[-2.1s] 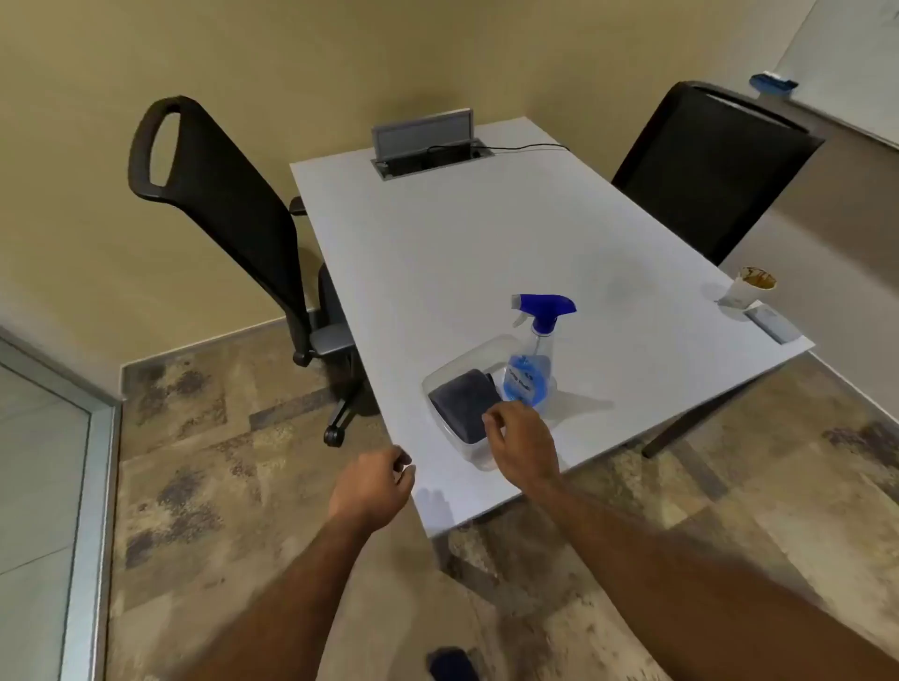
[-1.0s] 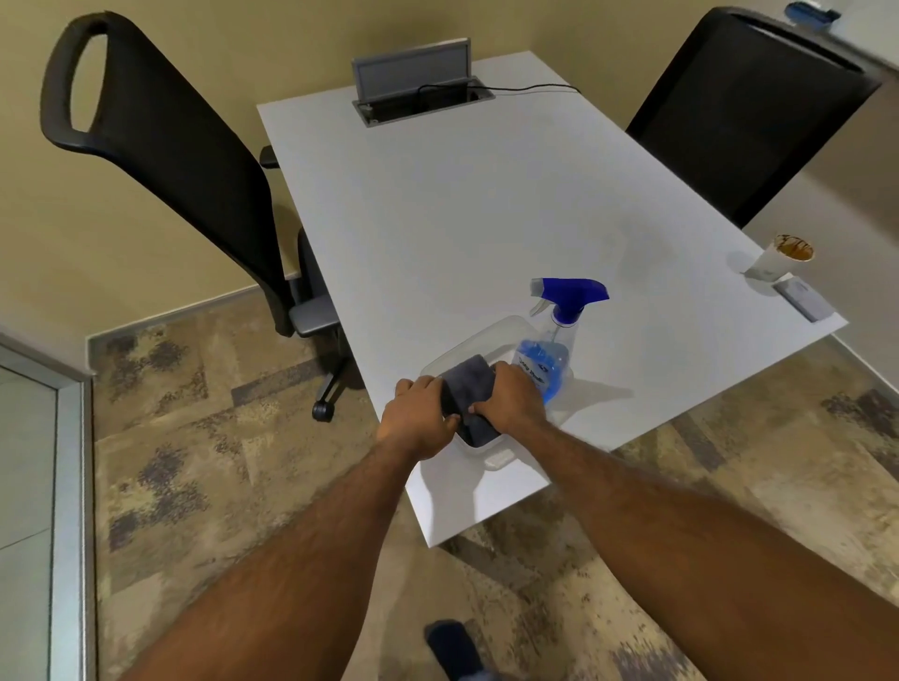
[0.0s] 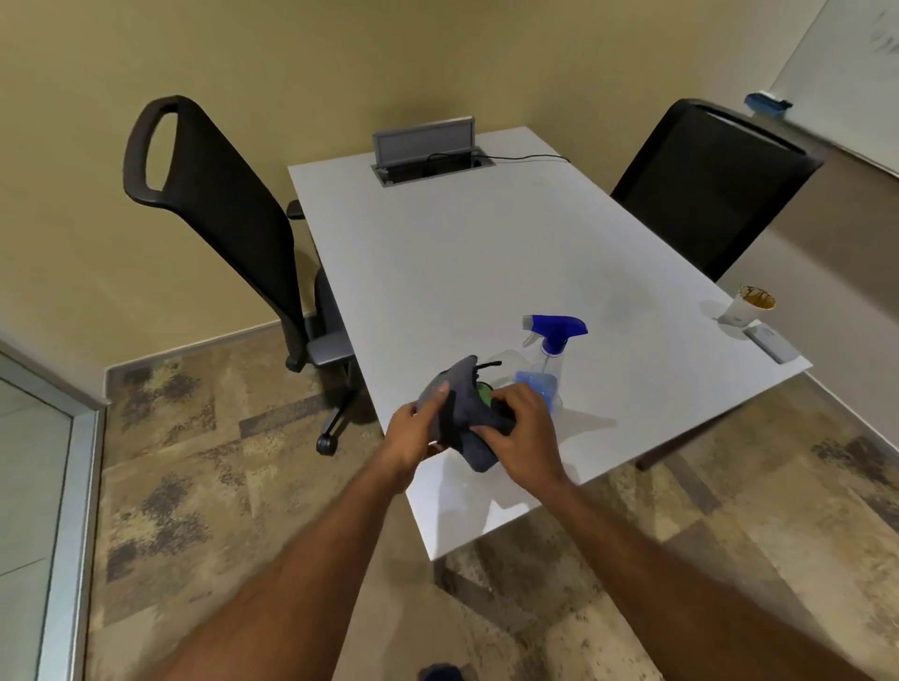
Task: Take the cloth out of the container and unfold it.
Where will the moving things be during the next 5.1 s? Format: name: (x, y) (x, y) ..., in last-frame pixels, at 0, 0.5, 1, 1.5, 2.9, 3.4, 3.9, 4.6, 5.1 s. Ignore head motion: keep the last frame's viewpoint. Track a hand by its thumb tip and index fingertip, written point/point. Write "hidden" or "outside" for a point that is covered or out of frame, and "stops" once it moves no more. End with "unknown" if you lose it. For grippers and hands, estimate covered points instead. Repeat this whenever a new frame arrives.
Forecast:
gray microfiber cloth: (464, 411) (437, 464) (415, 466) (397, 467) (393, 487) (388, 451) (387, 453) stops
left hand: (443, 385)/(441, 401) (409, 434)/(413, 427) (370, 426)/(387, 419) (346, 433)/(381, 430) (341, 500)/(349, 483) (395, 439)/(382, 410) (335, 401)/(362, 394) (396, 417)/(385, 406) (265, 397)/(331, 405)
right hand: (475, 417)/(488, 400) (451, 434)/(471, 402) (406, 462)/(413, 441) (431, 440)/(420, 441) (448, 418)/(435, 413) (390, 414)/(414, 376) (399, 415)/(382, 430) (398, 413)/(385, 403) (425, 354)/(431, 364)

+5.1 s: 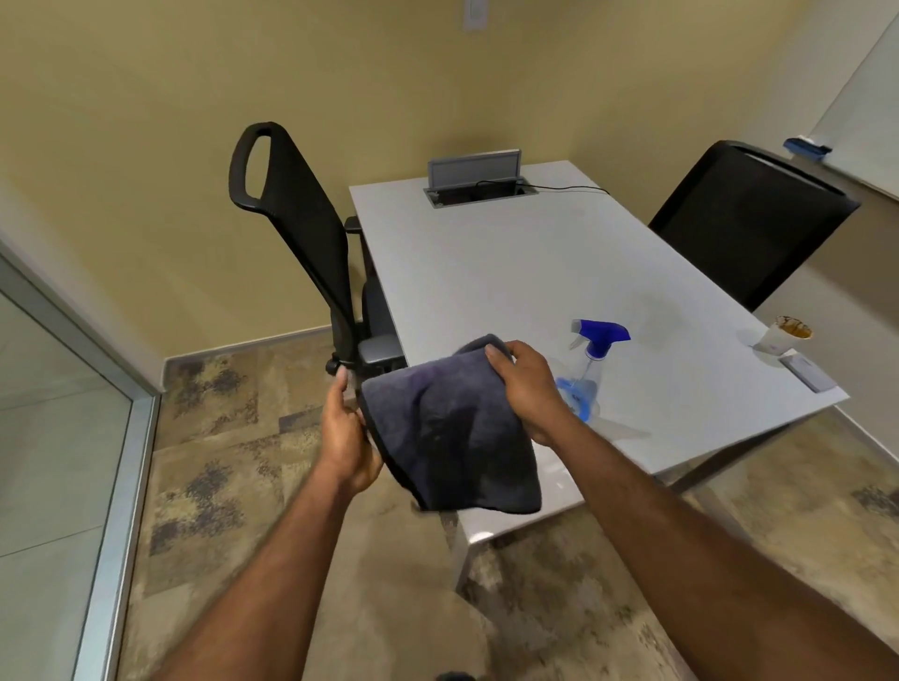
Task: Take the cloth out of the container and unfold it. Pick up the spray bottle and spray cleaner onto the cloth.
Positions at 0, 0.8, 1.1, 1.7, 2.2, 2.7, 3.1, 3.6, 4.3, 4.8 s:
gray microfiber cloth: (452, 431) (438, 409) (427, 390) (428, 430) (419, 445) (407, 438) (406, 437) (384, 427) (344, 434) (330, 433)
blue spray bottle: (587, 375) (587, 375) (587, 375) (587, 375) (587, 375) (587, 374) (585, 364) (588, 358) (491, 506) (497, 536)
left hand: (356, 366)/(404, 382) (401, 403)/(387, 356) (384, 374)/(376, 370) (384, 428)/(399, 443) (374, 447)/(389, 450) (359, 427)/(386, 430) (356, 423)/(384, 429) (337, 430)/(360, 429) (295, 448)/(316, 448) (279, 433)/(303, 438)
right hand: (489, 343)/(491, 353) (484, 397)/(485, 347) (480, 365)/(486, 352) (463, 333)/(458, 344) (547, 374)/(555, 389) (577, 383)/(584, 359) (570, 364)/(573, 348) (547, 354)/(545, 326) (449, 481)/(462, 476) (448, 492)/(458, 480)

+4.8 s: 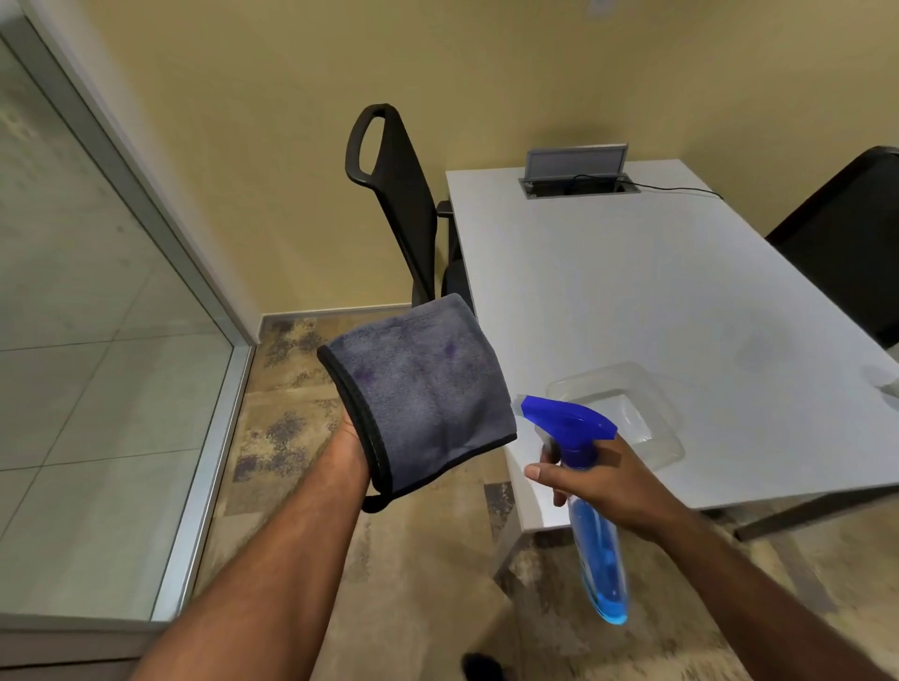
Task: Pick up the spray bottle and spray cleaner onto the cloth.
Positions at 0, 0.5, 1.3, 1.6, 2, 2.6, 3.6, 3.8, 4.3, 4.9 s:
gray microfiber cloth: (417, 395) (419, 392) (416, 388) (421, 389) (424, 391) (424, 389) (424, 399) (420, 402) (413, 411) (392, 431)
blue spray bottle: (589, 506) (604, 504) (604, 507) (598, 504) (598, 492) (607, 480) (590, 429) (579, 426) (569, 427) (574, 433)
left hand: (372, 386)/(395, 394) (368, 373)/(399, 397) (366, 362)/(397, 384) (369, 367)/(398, 377) (376, 366)/(401, 388) (378, 367)/(402, 389) (373, 380)/(401, 385) (373, 394)/(401, 395) (366, 398)/(392, 406) (345, 426)/(371, 430)
right hand: (525, 468)/(535, 459) (540, 451)/(552, 446) (528, 454)/(543, 450) (523, 449)/(532, 429) (524, 439)/(530, 416) (540, 436)/(542, 413) (572, 406)/(578, 394) (562, 405)/(568, 388) (547, 412)/(562, 399) (576, 497)/(602, 478)

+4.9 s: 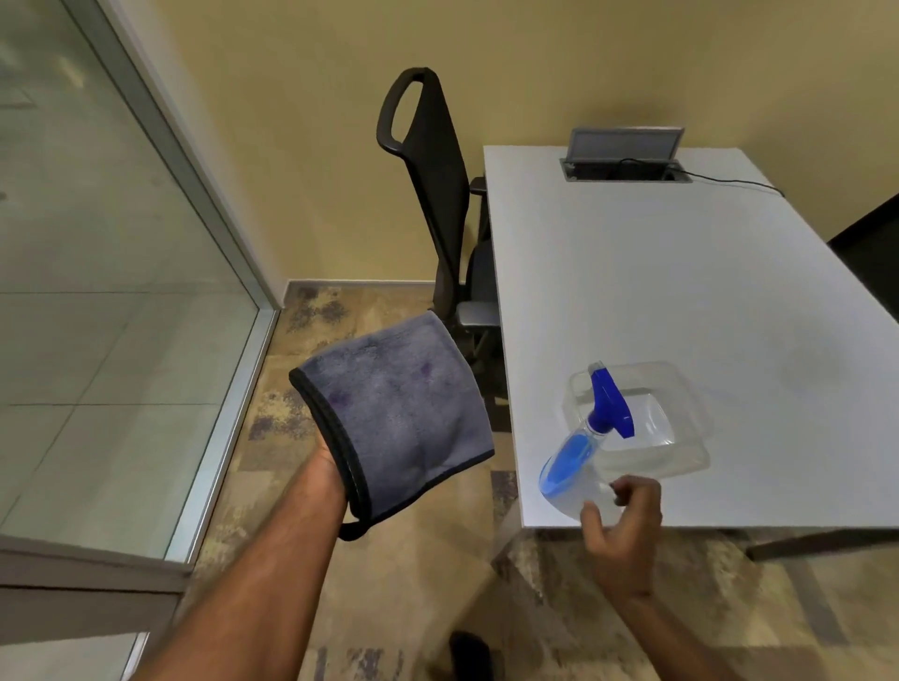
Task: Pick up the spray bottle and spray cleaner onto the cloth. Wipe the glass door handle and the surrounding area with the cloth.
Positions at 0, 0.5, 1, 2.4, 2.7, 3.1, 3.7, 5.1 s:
gray microfiber cloth: (395, 414) (352, 460) (240, 520) outside outside outside outside outside
left hand: (348, 404)/(373, 411) (301, 462)/(305, 487) (82, 538)/(173, 528) outside unknown
right hand: (581, 502)/(612, 487) (403, 404)/(410, 391) (251, 462)/(240, 456) outside outside outside outside outside

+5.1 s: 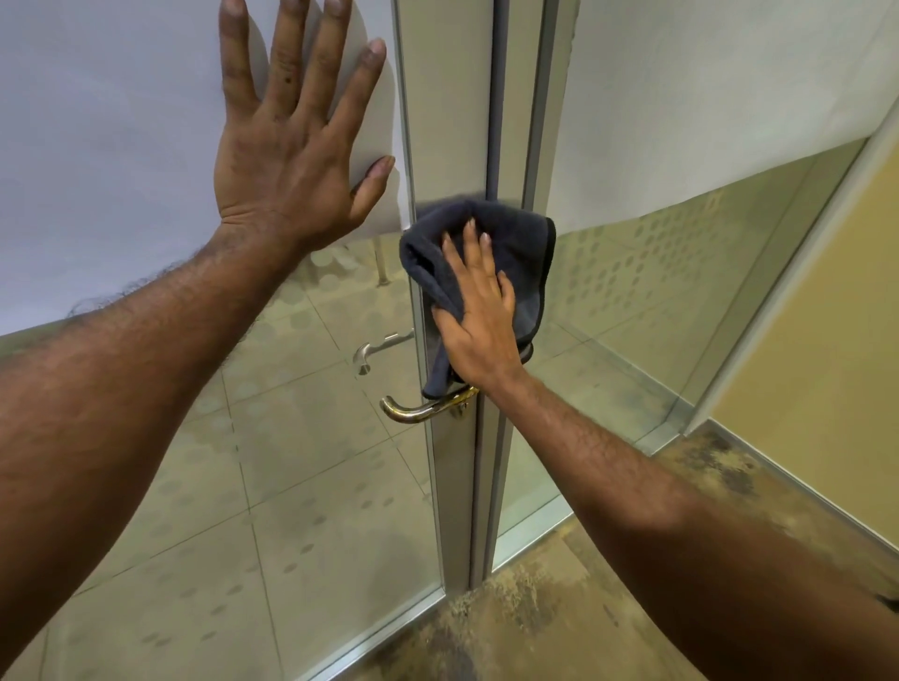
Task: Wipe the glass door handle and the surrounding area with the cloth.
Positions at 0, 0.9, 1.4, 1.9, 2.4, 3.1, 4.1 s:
gray microfiber cloth: (478, 281) (488, 308) (475, 318) (469, 338) (459, 351) (533, 338) (466, 357)
left hand: (395, 146)/(374, 20) (389, 143)/(368, 22) (390, 141)/(365, 24) (390, 143)/(366, 30) (391, 143)/(369, 22) (386, 140)/(357, 34) (386, 147)/(339, 71)
right hand: (438, 302)/(452, 234) (467, 323)/(478, 271) (460, 327)/(467, 270) (442, 347)/(463, 289) (427, 366)/(444, 315) (515, 364)/(508, 323) (445, 367)/(437, 323)

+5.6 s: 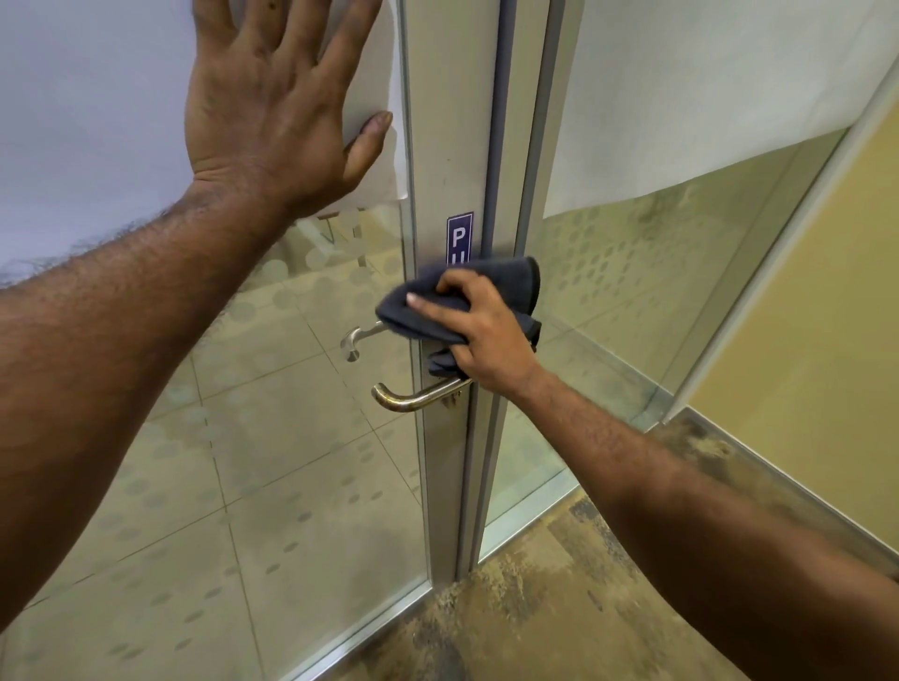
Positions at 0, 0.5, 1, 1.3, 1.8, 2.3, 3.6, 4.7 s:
gray microfiber cloth: (464, 306) (472, 268) (482, 323) (510, 380) (461, 392) (442, 395) (414, 421) (485, 394)
left hand: (384, 95)/outside (386, 92)/outside (386, 94)/outside (383, 96)/outside (402, 224)/(401, 118) (407, 222)/(404, 120) (405, 222)/(398, 119) (401, 219)/(398, 120)
right hand: (440, 335)/(417, 294) (487, 244)/(466, 199) (487, 329)/(449, 302) (529, 359)/(526, 330) (468, 366)/(472, 332) (466, 346)/(463, 343) (477, 357)/(450, 362) (456, 381)/(467, 347)

